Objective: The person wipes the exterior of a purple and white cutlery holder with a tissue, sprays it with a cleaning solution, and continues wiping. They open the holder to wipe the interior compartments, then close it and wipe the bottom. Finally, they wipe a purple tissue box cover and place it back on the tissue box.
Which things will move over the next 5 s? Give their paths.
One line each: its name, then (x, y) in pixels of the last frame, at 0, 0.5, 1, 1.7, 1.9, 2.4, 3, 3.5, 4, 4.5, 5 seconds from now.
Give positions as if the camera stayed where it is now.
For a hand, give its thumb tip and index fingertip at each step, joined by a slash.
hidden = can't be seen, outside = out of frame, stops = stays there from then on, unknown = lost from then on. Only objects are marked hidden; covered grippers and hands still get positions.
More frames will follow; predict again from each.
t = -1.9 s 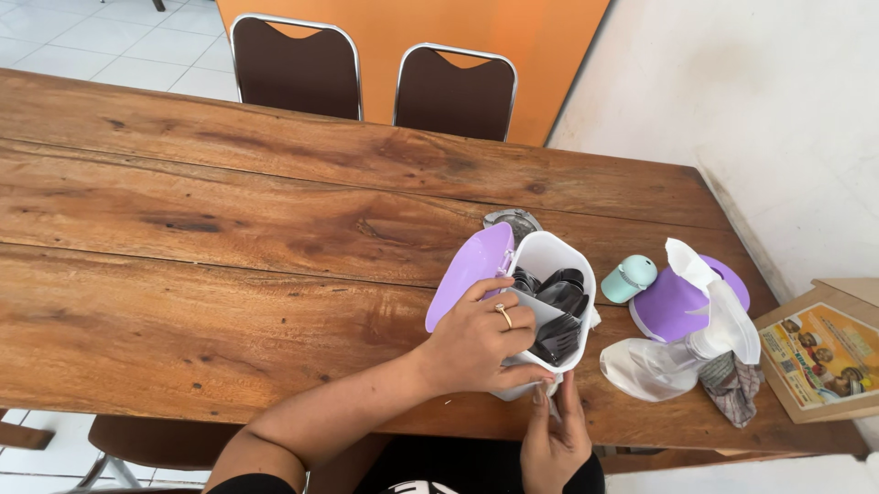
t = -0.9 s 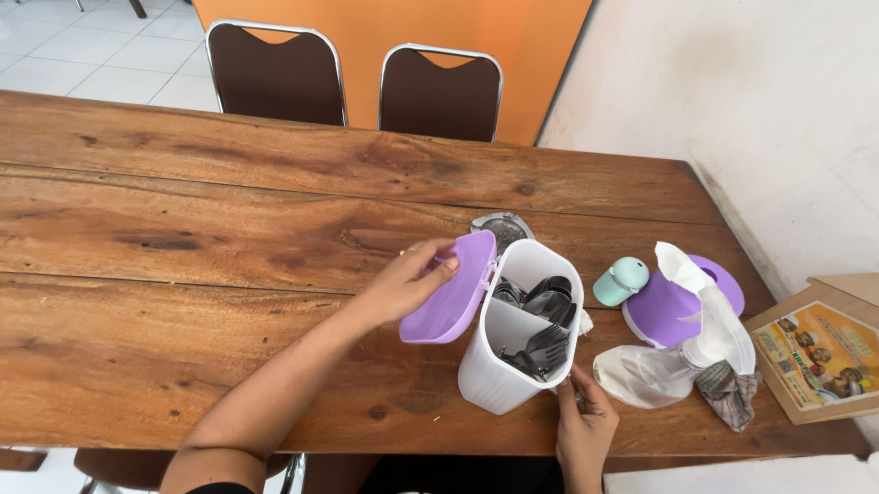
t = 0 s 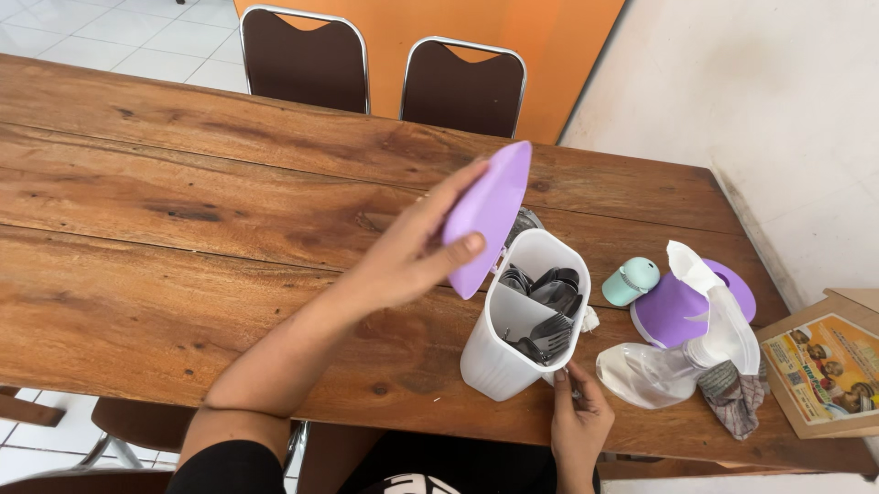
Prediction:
white cutlery holder with purple lid: (526, 316) (540, 298) (524, 306) (482, 294) (468, 276) (428, 288) (436, 300) (438, 298) (434, 298) (441, 309) (444, 305)
crumpled white wiping tissue: (552, 377) (550, 374) (547, 371) (544, 363) (544, 362) (552, 345) (523, 305) (494, 345) (565, 364) stops
clear spray bottle: (670, 365) (670, 365) (670, 365) (670, 365) (670, 365) (670, 365) (670, 365) (670, 365) (670, 365) (680, 378) (608, 491)
left hand: (480, 242)/(482, 165) (575, 400)/(593, 298) (589, 356)/(591, 249) (503, 314)/(540, 221) (478, 275)/(502, 190) (406, 253)/(417, 200) (403, 271)/(408, 217) (413, 269)/(423, 223) (410, 269)/(406, 227) (415, 277)/(406, 230) (405, 259)/(412, 233)
right hand: (559, 375)/(563, 359) (557, 376)/(560, 357) (554, 372)/(558, 359) (553, 373)/(554, 355) (551, 374)/(553, 355) (559, 357)/(566, 338) (487, 350)/(522, 312) (491, 375)/(492, 348) (689, 365)/(769, 373) (694, 350)/(692, 328) (597, 462)/(589, 456)

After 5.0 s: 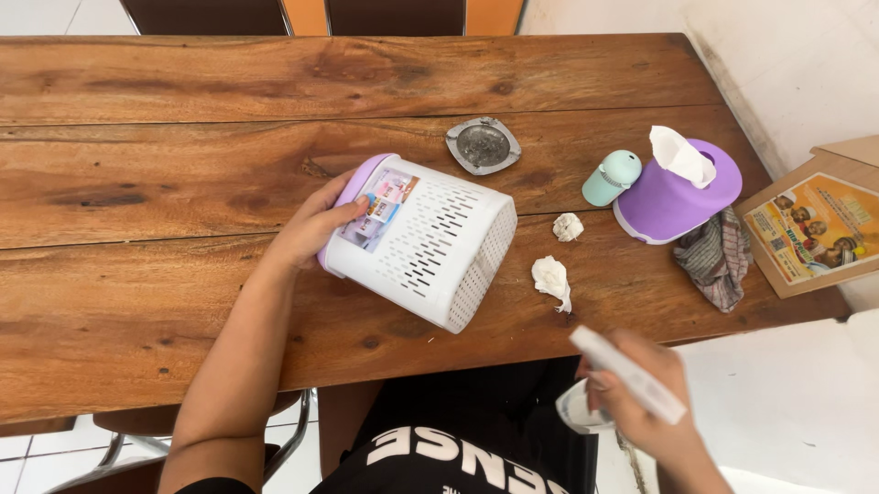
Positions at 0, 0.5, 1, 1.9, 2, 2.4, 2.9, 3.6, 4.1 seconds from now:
white cutlery holder with purple lid: (419, 242) (419, 242) (413, 243) (392, 247) (398, 246) (410, 248) (430, 246) (427, 242) (415, 244)
clear spray bottle: (604, 391) (601, 398) (693, 357) (660, 261) stops
grey striped cloth: (714, 258) (714, 258) (714, 258) (745, 232) (701, 270) (606, 357) (527, 235) (521, 244) (514, 257)
left hand: (366, 202)/(370, 171) (366, 202)/(372, 171) (361, 205)/(367, 172) (345, 211)/(354, 177) (348, 211)/(355, 176) (362, 217)/(355, 165) (384, 229)/(377, 168) (383, 220)/(375, 160) (379, 223)/(378, 161)
right hand: (591, 368)/(584, 362) (578, 371)/(584, 377) (728, 330)/(704, 302) (697, 257)/(732, 228) (679, 268)/(706, 244) (607, 390)/(636, 389) (516, 259)/(532, 225) (510, 258)/(527, 224) (486, 288)/(510, 242)

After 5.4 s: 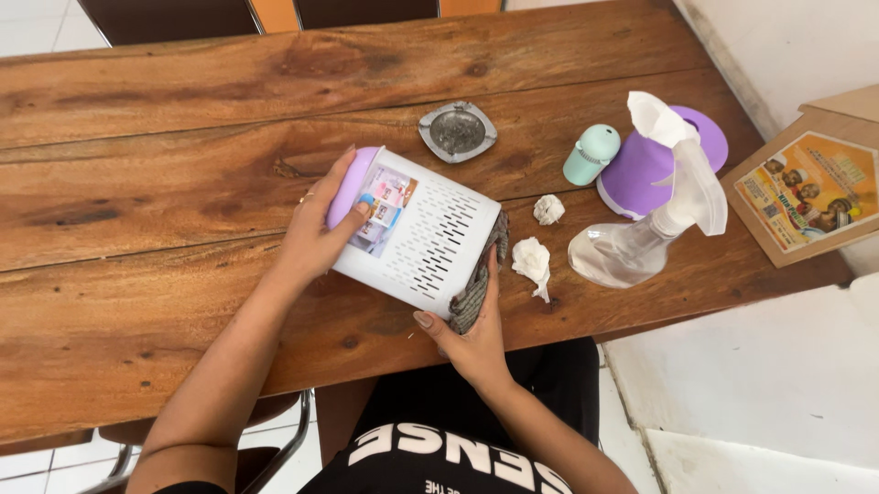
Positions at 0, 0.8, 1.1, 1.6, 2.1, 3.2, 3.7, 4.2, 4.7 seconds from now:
white cutlery holder with purple lid: (413, 231) (416, 207) (396, 205) (387, 213) (376, 221) (557, 6) outside (748, 31) (749, 38)
grey striped cloth: (477, 281) (452, 307) (430, 309) (466, 316) (493, 270) (501, 278) stops
left hand: (366, 209)/(351, 148) (411, 210)/(446, 135) (388, 210)/(433, 137) (370, 219)/(416, 141) (373, 235)/(405, 127) (366, 199)/(352, 115) (479, 235)/(485, 203) (465, 237)/(471, 221) (467, 237)/(473, 223)
right hand: (421, 316)/(487, 247) (436, 283)/(437, 264) (419, 292)/(413, 268) (458, 321)/(452, 292) (460, 311)/(493, 209) (566, 80)/outside outside (717, 20)/outside (702, 52)/outside

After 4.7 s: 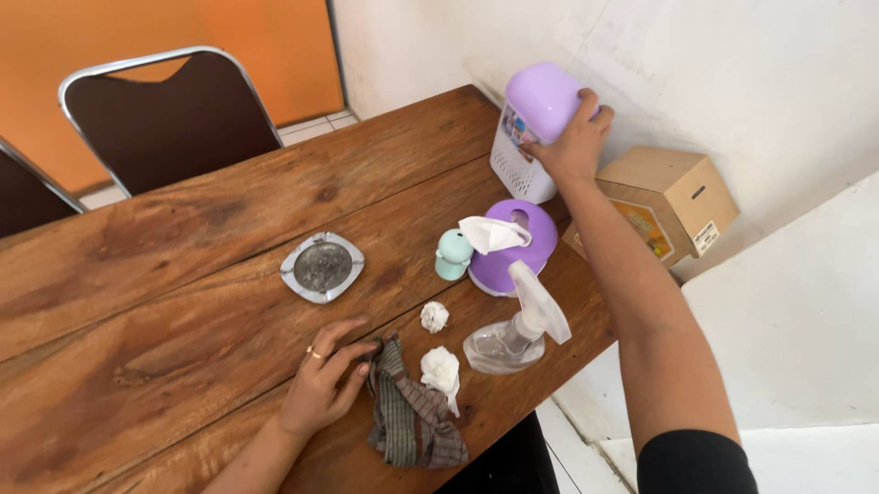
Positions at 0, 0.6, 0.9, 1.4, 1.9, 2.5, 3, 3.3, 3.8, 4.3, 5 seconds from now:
crumpled white wiping tissue: (441, 373) (441, 373) (441, 373) (427, 372) (456, 384) (459, 379) (467, 378) (476, 385) (457, 382) (403, 365) hidden
grey striped cloth: (409, 414) (419, 416) (416, 411) (392, 421) stops
purple tissue box cover: (512, 247) (512, 247) (512, 247) (512, 247) (513, 247) (521, 206) (380, 259) (339, 340) (329, 368) (332, 370) (330, 397)
white panda tissue box base: (488, 287) (488, 287) (488, 287) (488, 287) (488, 290) (505, 254) (424, 277) (380, 346) (372, 367) (370, 368) (376, 405)
left hand: (366, 363)/(368, 347) (404, 434)/(413, 382) (400, 398)/(400, 387) (370, 319)/(369, 299) (526, 289)/(557, 185) (545, 234)/(547, 147) (383, 299)/(341, 199) (330, 381)/(295, 286) (315, 421)/(290, 312) (309, 391)/(289, 307) (305, 370)/(314, 345)
right hand: (511, 139)/(586, 67) (607, 138)/(666, 94) (634, 368)/(651, 366) (449, 394)/(424, 372) (466, 397)/(452, 385) (471, 389)/(459, 379) (465, 389)/(462, 373) (458, 388)/(468, 378) (445, 378)/(435, 360) (373, 395)/(369, 350) (384, 444)/(367, 421)

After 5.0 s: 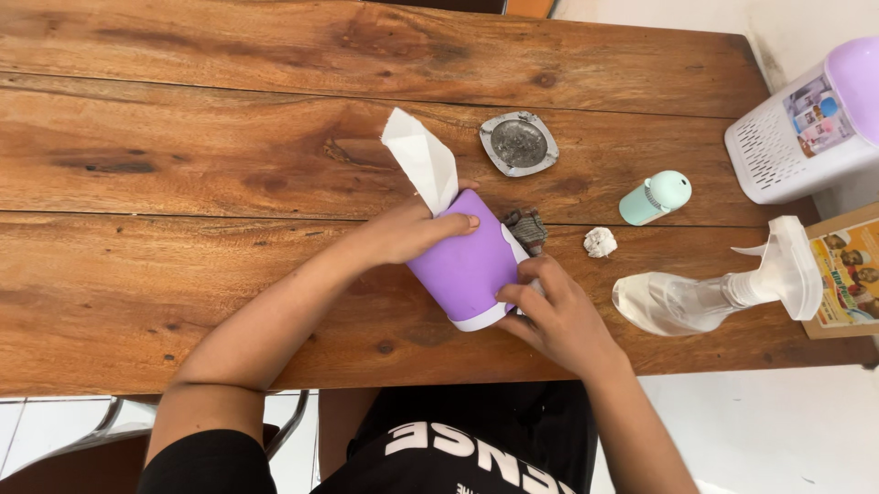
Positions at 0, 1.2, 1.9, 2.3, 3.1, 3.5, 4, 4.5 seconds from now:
crumpled white wiping tissue: hidden (581, 268) (541, 260) (533, 259) hidden hidden hidden hidden
purple tissue box cover: (466, 261) (464, 230) (471, 221) (478, 231) (475, 235) (474, 256) (463, 250) (449, 203)
white panda tissue box base: (500, 290) (501, 247) (512, 233) (522, 235) (545, 232) (543, 230) (582, 231) (596, 244)
left hand: (472, 222)/(474, 210) (436, 175)/(474, 172) (427, 191)/(453, 158) (449, 214)/(463, 167) (451, 180)/(451, 149) (463, 230)/(476, 184) (421, 283)/(466, 204) (427, 235)/(442, 166)
right hand: (499, 322)/(502, 294) (540, 274)/(565, 232) (513, 271)/(546, 214) (482, 277)/(555, 200) (529, 271)/(556, 200) (550, 259)/(551, 213) (605, 248)/(570, 225) (667, 264)/(600, 211)

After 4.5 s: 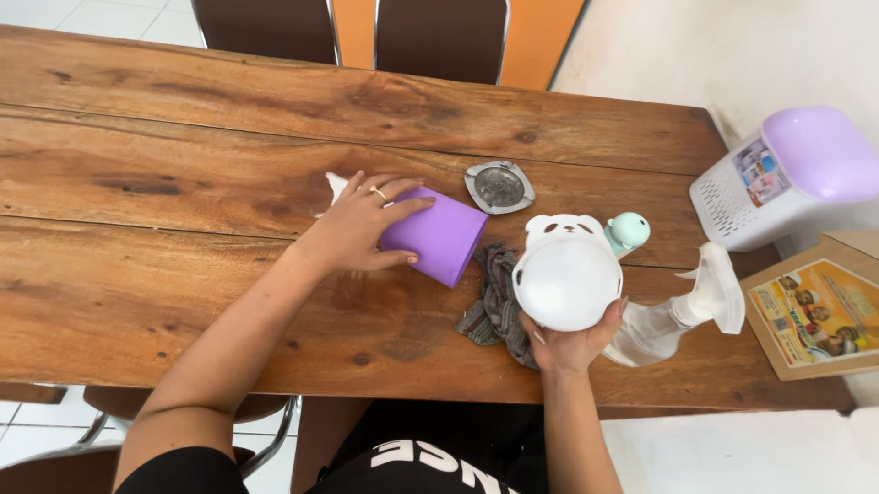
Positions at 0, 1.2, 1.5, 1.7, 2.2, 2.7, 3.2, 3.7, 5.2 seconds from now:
clear spray bottle: (666, 321) (666, 321) (649, 322) (648, 364) (587, 405) (581, 437) (598, 423) (687, 339) (687, 328)
white panda tissue box base: (567, 277) (547, 282) (528, 276) (527, 275) (533, 287) (528, 275) (528, 278) (529, 281) (531, 303)
left hand: (413, 263)/(429, 202) (503, 259)/(559, 258) (479, 223)/(553, 236) (480, 218)/(549, 214) (495, 233)/(554, 225) (492, 233)/(549, 214) (493, 235)/(548, 219) (487, 221)/(554, 221) (502, 248)/(560, 265)
right hand: (630, 295)/(572, 248) (662, 312)/(746, 293) (671, 280)/(685, 266) (691, 339)/(685, 311) (588, 375)/(584, 374) (579, 401)/(579, 406) (601, 384)/(598, 389) (752, 288)/(730, 283) (526, 296)/(520, 268)

